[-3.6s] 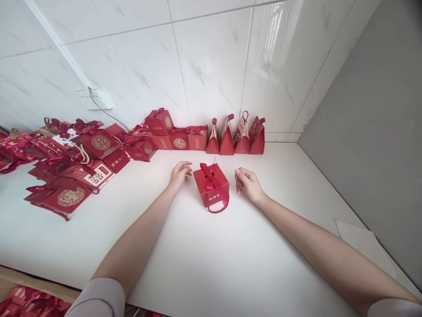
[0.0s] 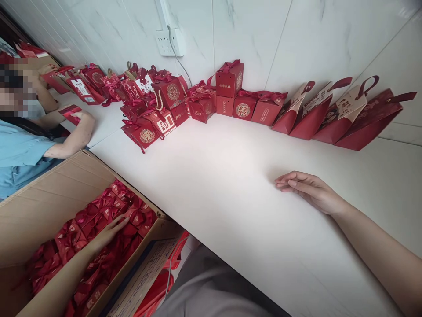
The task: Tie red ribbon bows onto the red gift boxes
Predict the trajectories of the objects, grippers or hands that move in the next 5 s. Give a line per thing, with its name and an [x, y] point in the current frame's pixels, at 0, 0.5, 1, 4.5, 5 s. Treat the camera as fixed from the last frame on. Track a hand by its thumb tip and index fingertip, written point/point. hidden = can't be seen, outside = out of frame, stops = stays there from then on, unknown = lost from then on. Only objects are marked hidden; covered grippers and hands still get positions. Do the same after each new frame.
left hand: [130, 212]/[131, 213] [130, 215]/[133, 217] [119, 161]/[115, 166] unknown

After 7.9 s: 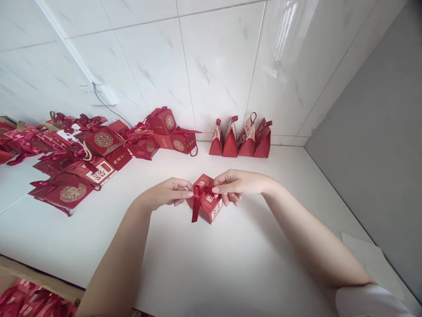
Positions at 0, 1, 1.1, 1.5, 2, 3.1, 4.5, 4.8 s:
red gift box with white label and ribbon bow: [207, 198] [208, 199] [208, 198] [207, 200] [207, 200] [210, 207] [208, 210] [202, 211]
left hand: [196, 194]/[196, 199] [193, 188]/[192, 190] [194, 187]/[193, 193] [192, 189]/[189, 194] [197, 186]/[185, 203] [197, 201]/[185, 213] [191, 194]/[184, 204] [193, 188]/[183, 200]
right hand: [211, 192]/[220, 197] [211, 194]/[218, 199] [212, 193]/[215, 198] [210, 193]/[214, 201] [208, 183]/[213, 194] [214, 196]/[223, 204] [209, 188]/[209, 186] [192, 209]/[191, 209]

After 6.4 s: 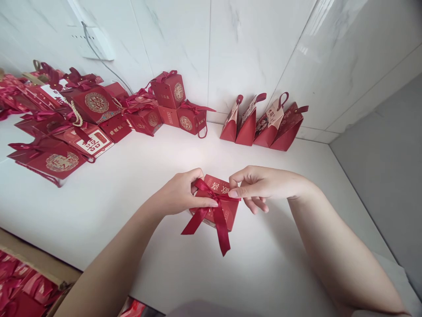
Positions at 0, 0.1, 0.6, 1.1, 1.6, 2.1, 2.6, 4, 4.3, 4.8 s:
red gift box with white label and ribbon bow: [216, 202] [216, 202] [219, 201] [220, 201] [220, 200] [217, 201] [216, 203] [221, 211] [222, 210] [225, 216]
left hand: [220, 203]/[202, 192] [220, 203]/[201, 192] [221, 205]/[202, 192] [223, 200]/[210, 191] [219, 204]/[211, 201] [214, 192]/[212, 198] [212, 181]/[215, 189] [222, 203]/[208, 204] [225, 208]/[212, 207] [228, 211]/[211, 209]
right hand: [231, 201]/[246, 198] [230, 200]/[248, 197] [233, 190]/[240, 190] [231, 238]/[247, 262] [232, 243]/[238, 262] [241, 240]/[249, 258] [245, 232]/[255, 249] [235, 202]/[232, 207] [237, 199]/[247, 208] [229, 192]/[243, 202]

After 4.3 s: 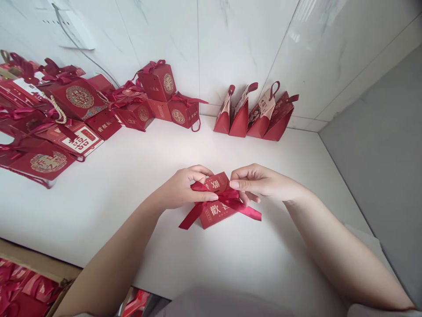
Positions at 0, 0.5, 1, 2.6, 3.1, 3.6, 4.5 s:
red gift box with white label and ribbon bow: [217, 201] [220, 206] [220, 207] [216, 203] [209, 174] [217, 163] [215, 142]
left hand: [220, 198]/[207, 199] [222, 201]/[206, 200] [222, 203]/[203, 201] [196, 206]/[203, 183] unknown
right hand: [231, 189]/[240, 197] [223, 183]/[237, 192] [227, 188]/[234, 194] [255, 214]/[234, 167] [228, 182]/[226, 154] [225, 183]/[230, 143] [230, 150]/[228, 133]

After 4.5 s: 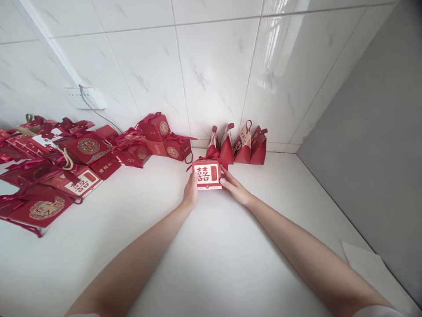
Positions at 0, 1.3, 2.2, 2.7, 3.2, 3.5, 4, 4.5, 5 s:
red gift box with white label and ribbon bow: [208, 173] [215, 176] [214, 174] [206, 168] [194, 164] [212, 170] stops
left hand: [194, 171]/[202, 170] [195, 171]/[206, 172] [201, 172]/[208, 166] [189, 169]/[201, 166] [181, 168]/[201, 166] [192, 168]/[213, 173] stops
right hand: [221, 179]/[219, 163] [227, 174]/[217, 168] [228, 174]/[222, 163] [230, 173]/[223, 163] [220, 183]/[219, 166] stops

